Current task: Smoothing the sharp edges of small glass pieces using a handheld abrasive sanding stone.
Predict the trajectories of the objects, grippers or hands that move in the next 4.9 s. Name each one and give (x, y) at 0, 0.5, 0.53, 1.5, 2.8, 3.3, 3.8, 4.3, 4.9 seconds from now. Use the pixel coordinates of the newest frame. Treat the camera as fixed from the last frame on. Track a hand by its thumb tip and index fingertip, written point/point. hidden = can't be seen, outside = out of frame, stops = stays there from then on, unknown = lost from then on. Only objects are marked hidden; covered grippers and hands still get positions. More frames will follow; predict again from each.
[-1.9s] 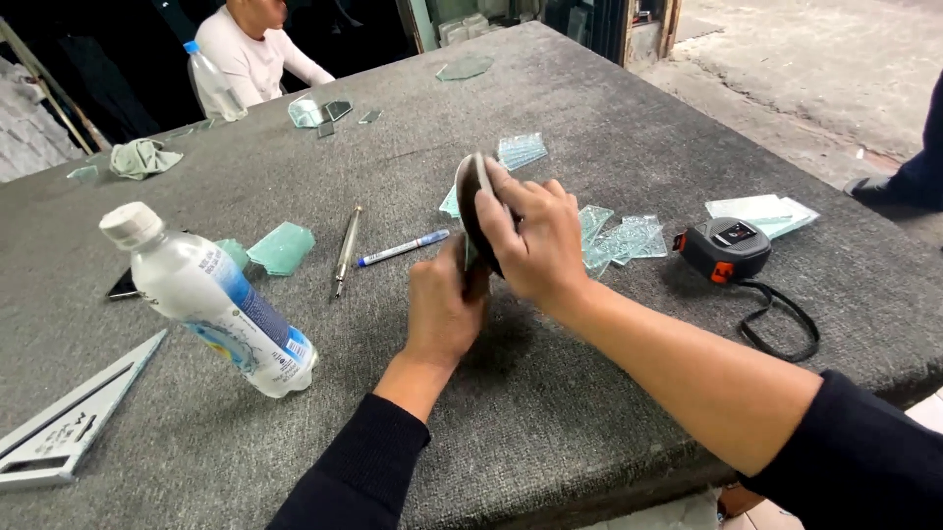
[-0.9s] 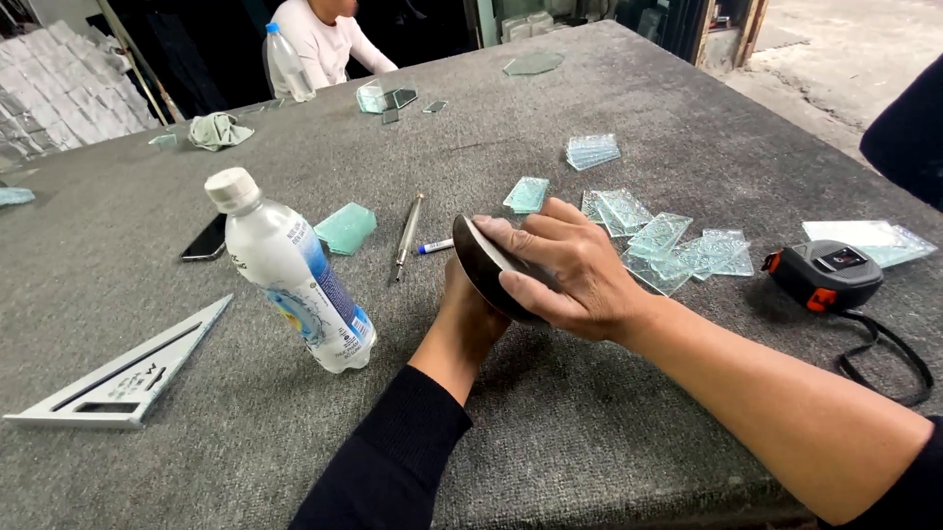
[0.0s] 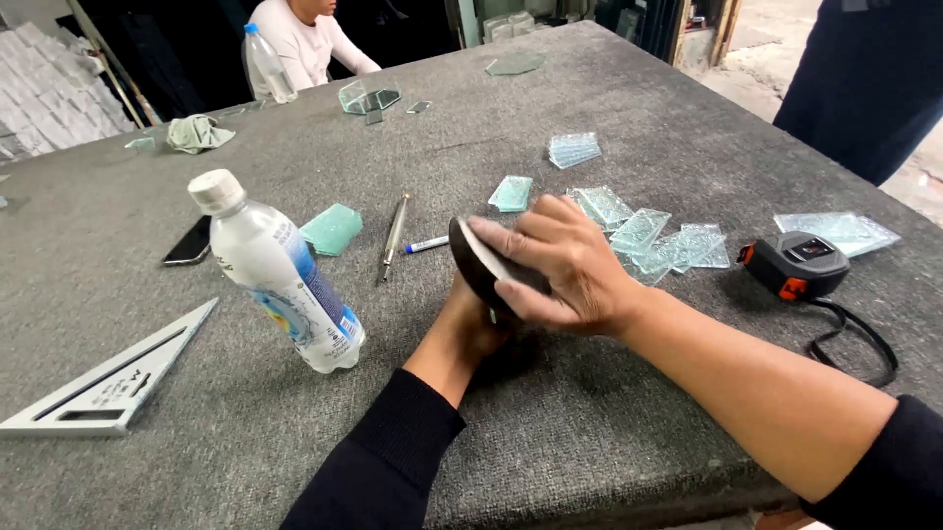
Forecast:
round dark sanding disc: (489, 269) (474, 251) (475, 261) (560, 181) (527, 221) (537, 213) (533, 207) (520, 218) (542, 220)
small clear glass piece: (494, 312) (495, 308) (493, 306) (449, 262) hidden hidden hidden hidden hidden
left hand: (507, 249)/(520, 257) (520, 253)/(523, 264) (520, 253)/(522, 264) (432, 241)/(447, 247) (548, 272)/(555, 253) (547, 279)/(552, 268) (523, 289)/(533, 273) (494, 256)/(500, 244) (496, 254)/(520, 239)
right hand: (502, 265)/(479, 213) (483, 261)/(465, 209) (482, 272)/(462, 216) (570, 162)/(568, 122) (539, 193)/(530, 154) (543, 195)/(543, 156) (531, 195)/(537, 165) (506, 214)/(510, 187) (529, 196)/(520, 185)

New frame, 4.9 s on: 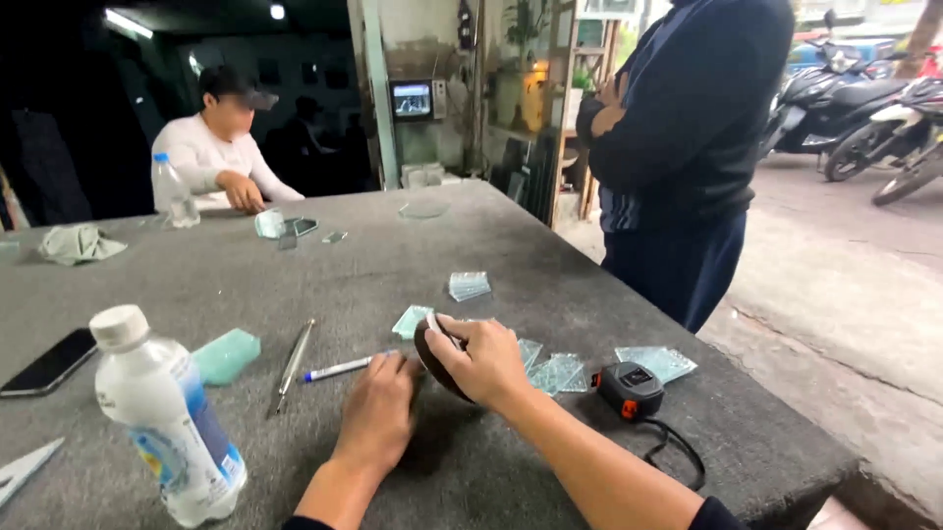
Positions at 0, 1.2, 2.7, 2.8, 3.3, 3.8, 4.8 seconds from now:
round dark sanding disc: (441, 355) (426, 350) (442, 333) (409, 360) (409, 354) (428, 348) (435, 343)
small clear glass piece: hidden (418, 381) (407, 369) (396, 377) (408, 386) (421, 395) (387, 357)
left hand: (400, 384)/(423, 369) (388, 341)/(417, 355) (397, 337)/(420, 375) (399, 344)/(407, 367) (424, 364)/(440, 383) (427, 368)/(420, 399) (390, 350)/(380, 352)
right hand: (429, 335)/(423, 323) (418, 355)/(419, 324) (447, 322)/(440, 287) (418, 356)/(405, 312) (416, 354)/(416, 309) (435, 338)/(430, 299) (429, 352)/(434, 309)

